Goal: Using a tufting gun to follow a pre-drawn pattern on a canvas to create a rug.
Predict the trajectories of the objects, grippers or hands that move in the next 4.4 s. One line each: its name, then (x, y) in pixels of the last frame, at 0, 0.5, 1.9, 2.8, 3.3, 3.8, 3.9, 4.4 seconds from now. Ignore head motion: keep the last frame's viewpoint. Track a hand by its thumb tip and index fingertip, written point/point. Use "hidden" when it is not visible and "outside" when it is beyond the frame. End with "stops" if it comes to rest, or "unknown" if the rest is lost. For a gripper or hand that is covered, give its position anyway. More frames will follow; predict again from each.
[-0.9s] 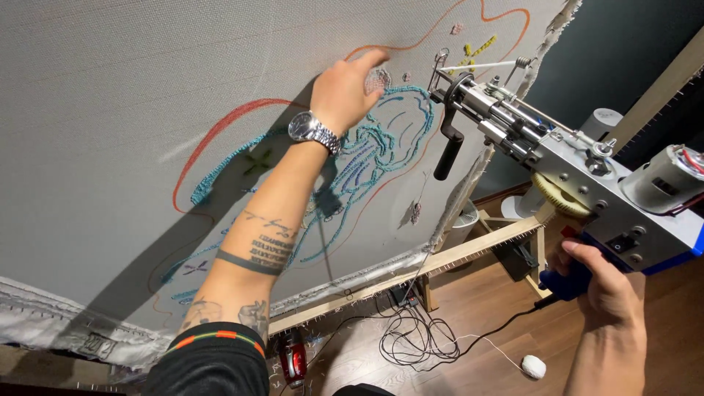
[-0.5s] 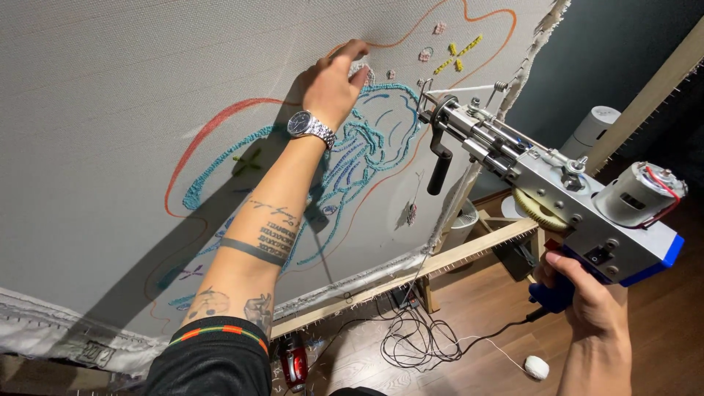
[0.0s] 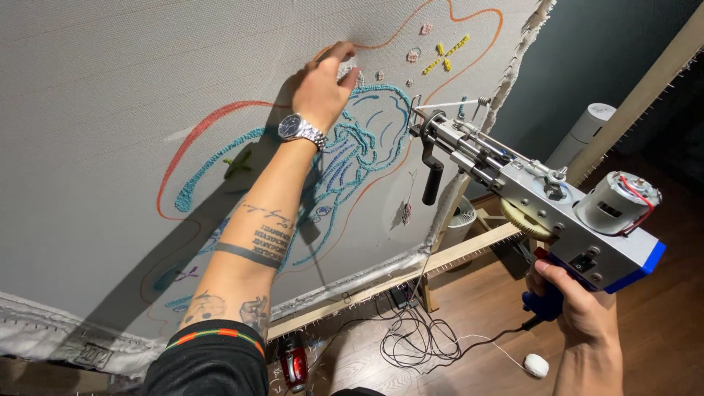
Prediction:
silver and blue tufting gun: (547, 211) (542, 215) (523, 222) (513, 225) (495, 226) (500, 228) stops
left hand: (356, 72)/(354, 56) (340, 81)/(348, 52) (330, 95)/(326, 98) (347, 160)/(352, 153) (408, 225)/(404, 208) (412, 236)/(422, 236) (403, 238)/(421, 240) (406, 229)/(419, 227)
right hand: (539, 261)/(553, 261) (535, 268)/(550, 266) (522, 276)/(530, 275) (515, 280)/(520, 275) (507, 280)/(507, 270) (514, 279)/(505, 268) stops

